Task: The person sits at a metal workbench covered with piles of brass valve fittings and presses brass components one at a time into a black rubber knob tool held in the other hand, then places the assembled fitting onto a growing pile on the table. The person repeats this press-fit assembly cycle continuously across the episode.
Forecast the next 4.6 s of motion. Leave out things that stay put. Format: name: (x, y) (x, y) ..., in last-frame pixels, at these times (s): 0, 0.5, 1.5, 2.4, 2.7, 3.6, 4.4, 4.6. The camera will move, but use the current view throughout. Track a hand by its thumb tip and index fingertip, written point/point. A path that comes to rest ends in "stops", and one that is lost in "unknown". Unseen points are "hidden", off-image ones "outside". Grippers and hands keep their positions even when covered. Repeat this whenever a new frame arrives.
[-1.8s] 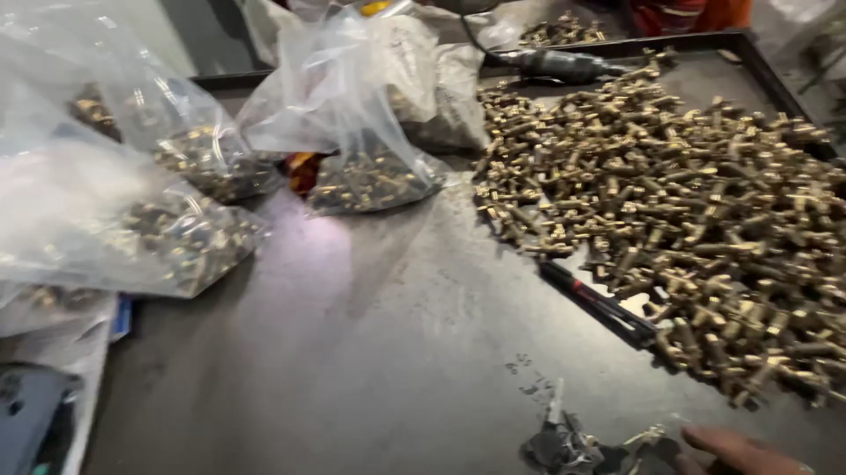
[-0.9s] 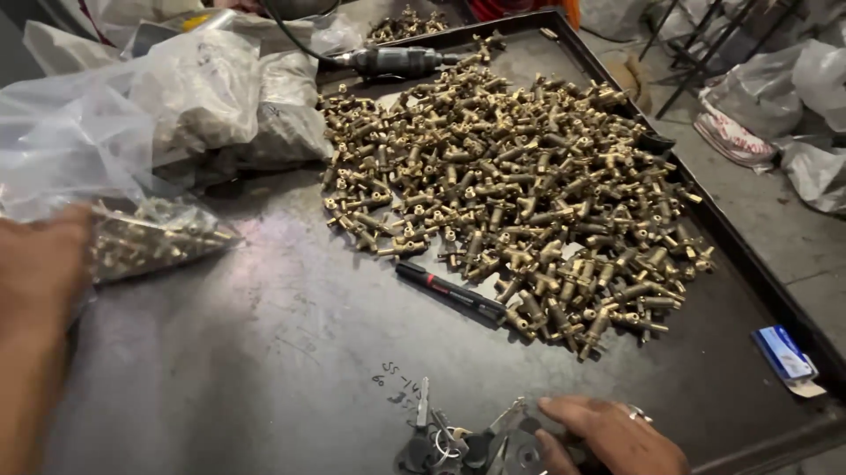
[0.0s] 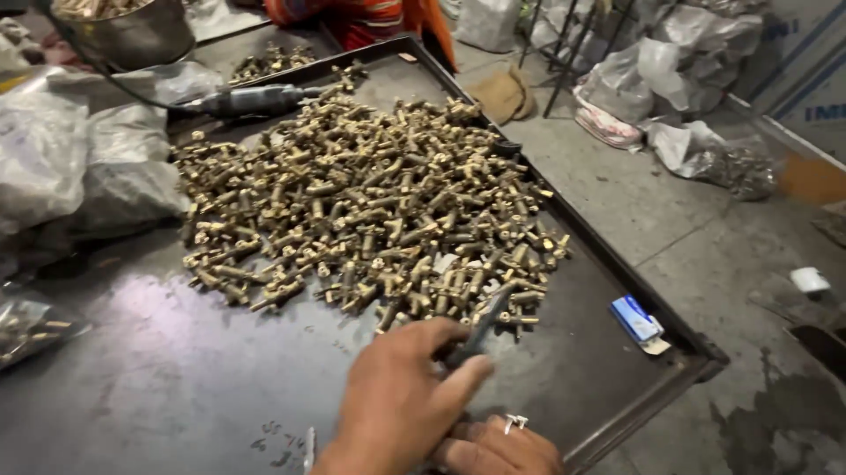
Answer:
black marker pen: (478, 330) (606, 388) stops
bunch of keys: (311, 451) (311, 451) (311, 451) outside outside outside stops
steel protractor gauge: (434, 452) (434, 452) (434, 452) outside outside outside stops
black knob: (508, 149) (508, 149) (527, 165) outside outside outside (198, 452) (197, 456)
brass valve fitting: hidden hidden hidden hidden hidden (283, 356) (237, 436) (234, 438)
left hand: (481, 363)/(456, 328) (473, 313)/(450, 292) (385, 374)/(292, 257) outside outside outside outside outside
right hand: (451, 459)/(445, 443) (519, 259)/(547, 195) (535, 154)/(536, 163) outside outside (303, 367)/(312, 344) (241, 449)/(237, 422) (243, 454)/(237, 426)

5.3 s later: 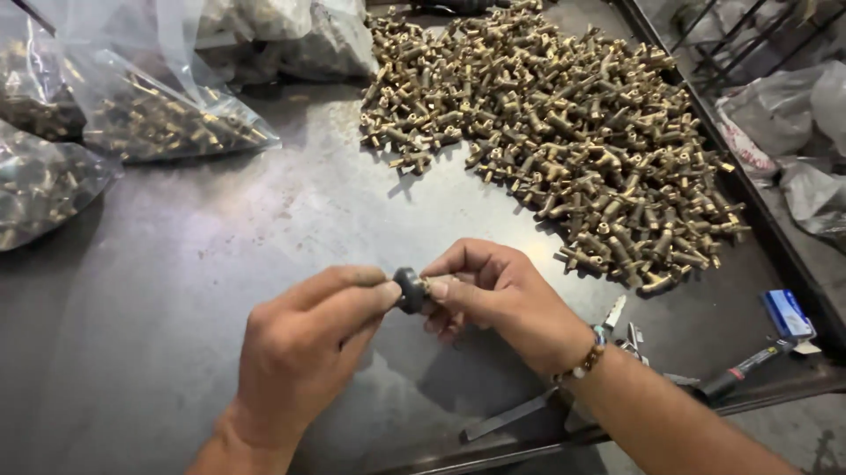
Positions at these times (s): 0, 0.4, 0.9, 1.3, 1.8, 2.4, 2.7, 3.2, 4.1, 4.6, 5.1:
black knob: (407, 290) (304, 226) (384, 300) (359, 257) (388, 285) (395, 287) (384, 277) (393, 280) (295, 243) (329, 277) (369, 263)
brass valve fitting: (434, 290) (342, 321) hidden hidden hidden hidden hidden hidden hidden hidden hidden
brass valve fitting: (411, 162) (411, 162) (414, 161) (420, 229) (419, 285) (417, 284) (403, 276) (420, 276) (326, 372) stops
brass valve fitting: hidden hidden hidden hidden hidden hidden hidden hidden (480, 167) (488, 179) (415, 265)
left hand: (387, 307)/(389, 286) (299, 248)/(280, 234) (371, 311)/(367, 297) (342, 277)/(340, 258) (372, 297)/(365, 274) (380, 293)/(378, 279) (365, 276)/(374, 267) (376, 298)/(371, 276) (286, 253)/(286, 220) (339, 280)/(338, 265) (348, 278)/(346, 264)
right hand: (441, 282)/(430, 277) (422, 279)/(417, 198) (416, 168)/(417, 156) (433, 240)/(426, 221) (428, 282)/(414, 276) (424, 299)/(416, 277) (417, 293)/(411, 272) (432, 274)/(421, 272) (490, 175)/(478, 158) (466, 190)/(491, 170) (431, 270)/(423, 252)

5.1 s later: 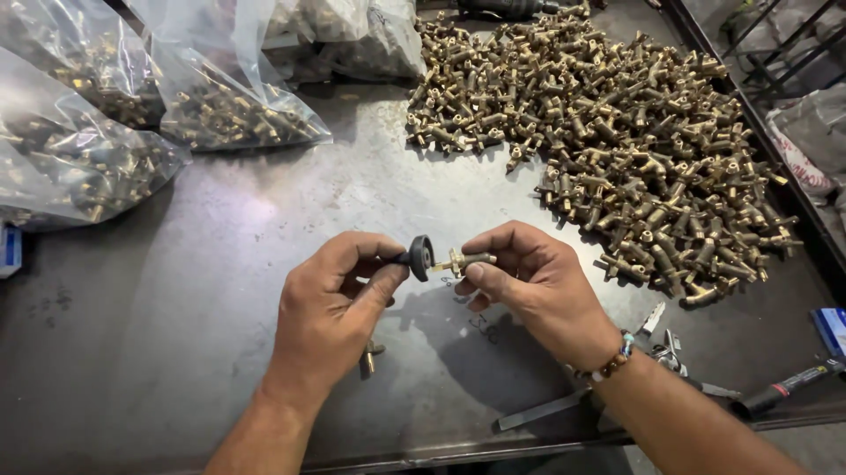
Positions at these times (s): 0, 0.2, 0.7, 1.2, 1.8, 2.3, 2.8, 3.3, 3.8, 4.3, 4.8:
black knob: (419, 257) (419, 261) (438, 277) (441, 287) (443, 276) (411, 229) (368, 223) (365, 219) (372, 221) (401, 238) (421, 254)
brass valve fitting: (463, 263) (468, 256) (463, 277) (466, 285) (466, 280) (354, 272) (354, 272) (354, 272) hidden hidden hidden
handful of brass fittings: hidden hidden hidden hidden hidden hidden (414, 70) (510, 246) (522, 220) stops
brass valve fitting: hidden hidden hidden hidden hidden hidden hidden (435, 112) (431, 112) (438, 244) (446, 254)
left hand: (399, 270)/(397, 257) (405, 272)/(400, 256) (425, 295)/(424, 269) (422, 280)/(428, 277) (422, 283)/(421, 261) (390, 248)/(382, 229) (361, 240)/(356, 230) (360, 233)/(352, 220) (365, 234)/(358, 223) (386, 249)/(384, 227) (408, 268)/(407, 245)
right hand: (477, 269)/(469, 251) (484, 263)/(476, 249) (471, 293)/(467, 275) (474, 297)/(471, 284) (483, 279)/(474, 276) (418, 180)/(430, 100) (388, 93)/(402, 68) (478, 268)/(461, 228) (429, 120)/(441, 116) (453, 257)/(453, 244) (459, 267)/(454, 248)

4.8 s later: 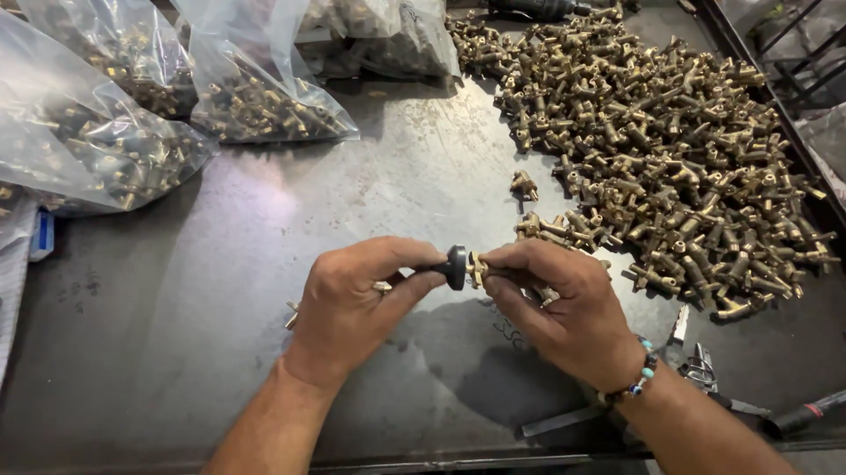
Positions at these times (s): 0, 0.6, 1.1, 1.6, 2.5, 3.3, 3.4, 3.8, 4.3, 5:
black knob: (455, 268) (450, 263) (447, 280) (450, 271) (443, 250) (447, 236) (450, 241) (448, 255) (412, 219) (438, 236)
brass valve fitting: (481, 269) (486, 268) (462, 283) (469, 276) (411, 321) stops
brass valve fitting: (524, 186) (524, 186) (524, 186) (524, 186) (530, 181) (479, 243) (479, 243) (471, 256) (498, 224) (422, 343)
left hand: (441, 281)/(441, 259) (434, 275)/(433, 253) (432, 290)/(432, 269) (434, 283)/(436, 261) (430, 265)/(424, 241) (435, 249)/(428, 229) (437, 253)/(431, 233) (431, 259)/(434, 250) (414, 244)/(404, 227) (426, 253)/(418, 233)
right hand: (491, 282)/(486, 262) (497, 280)/(488, 265) (477, 293)/(474, 273) (485, 277)/(478, 263) (514, 173)/(537, 167) (503, 235)/(490, 245) (502, 237)/(489, 246) (485, 266)/(479, 249) (515, 226)/(499, 237) (501, 265)/(508, 250)

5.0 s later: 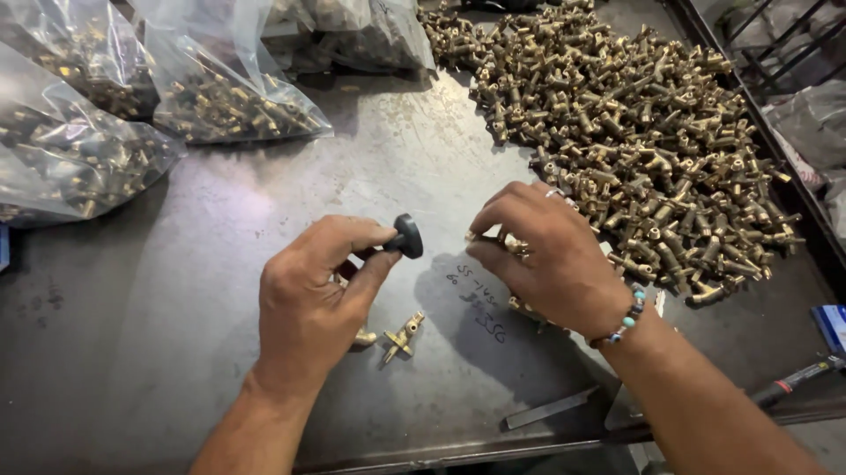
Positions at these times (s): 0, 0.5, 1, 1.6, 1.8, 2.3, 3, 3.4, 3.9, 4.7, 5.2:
black knob: (406, 236) (426, 257) (424, 252) (422, 267) (431, 263) (366, 208) (408, 261) (404, 245) (424, 251) (376, 213) (490, 334)
brass valve fitting: (494, 241) (489, 238) (461, 242) (444, 267) (453, 263) (432, 300) (432, 300) (432, 300) (432, 300) (432, 300) hidden
brass valve fitting: hidden hidden hidden hidden hidden hidden (497, 223) (472, 234) (455, 249) (463, 223) (380, 285)
left hand: (394, 254)/(384, 234) (416, 273)/(411, 252) (410, 265)/(406, 245) (401, 270)/(406, 260) (416, 280)/(414, 260) (364, 229)/(345, 215) (397, 273)/(386, 256) (398, 265)/(388, 247) (413, 266)/(405, 246) (383, 240)/(368, 224) (471, 344)/(470, 330)
right hand: (474, 262)/(481, 246) (493, 212)/(493, 226) (476, 234)/(467, 237) (452, 281)/(454, 264) (461, 260)/(461, 257) (517, 196)/(509, 180) (484, 224)/(493, 216) (493, 216)/(470, 219) (473, 232)/(465, 249) (485, 222)/(470, 229) (504, 288)/(516, 251)

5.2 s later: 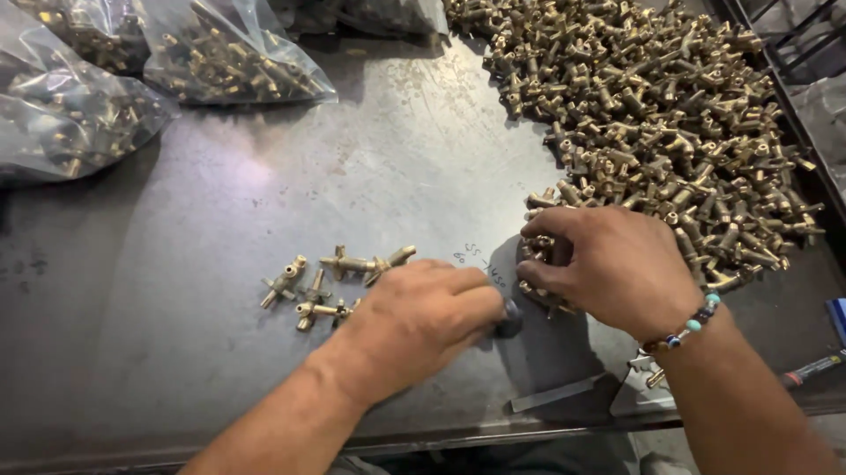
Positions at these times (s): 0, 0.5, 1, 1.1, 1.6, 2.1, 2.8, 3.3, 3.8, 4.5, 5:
black knob: (505, 318) (440, 234) (456, 233) (459, 234) (456, 249) (448, 260) (427, 206) (466, 247) (463, 237) (455, 251) (469, 248)
brass valve fitting: (535, 248) (533, 215) (496, 225) (495, 229) (482, 250) (472, 254) (508, 209) (430, 294) stops
brass valve fitting: hidden hidden hidden hidden hidden hidden hidden (542, 241) (517, 222) (480, 250) (491, 247)
left hand: (483, 328)/(484, 314) (423, 252)/(415, 235) (443, 248)/(437, 223) (446, 251)/(440, 227) (446, 268)/(444, 243) (431, 257)/(436, 248) (421, 235)/(418, 213) (446, 260)/(447, 239) (448, 255)/(445, 230) (436, 256)/(439, 237) (450, 262)/(448, 238)
right hand: (516, 270)/(529, 232) (535, 226)/(527, 207) (518, 229)/(504, 219) (519, 231)/(506, 222) (501, 260)/(490, 245) (484, 272)/(487, 255) (525, 212)/(511, 206) (534, 253)/(535, 237) (541, 214)/(535, 199) (501, 262)/(510, 246) (507, 243)/(508, 235)

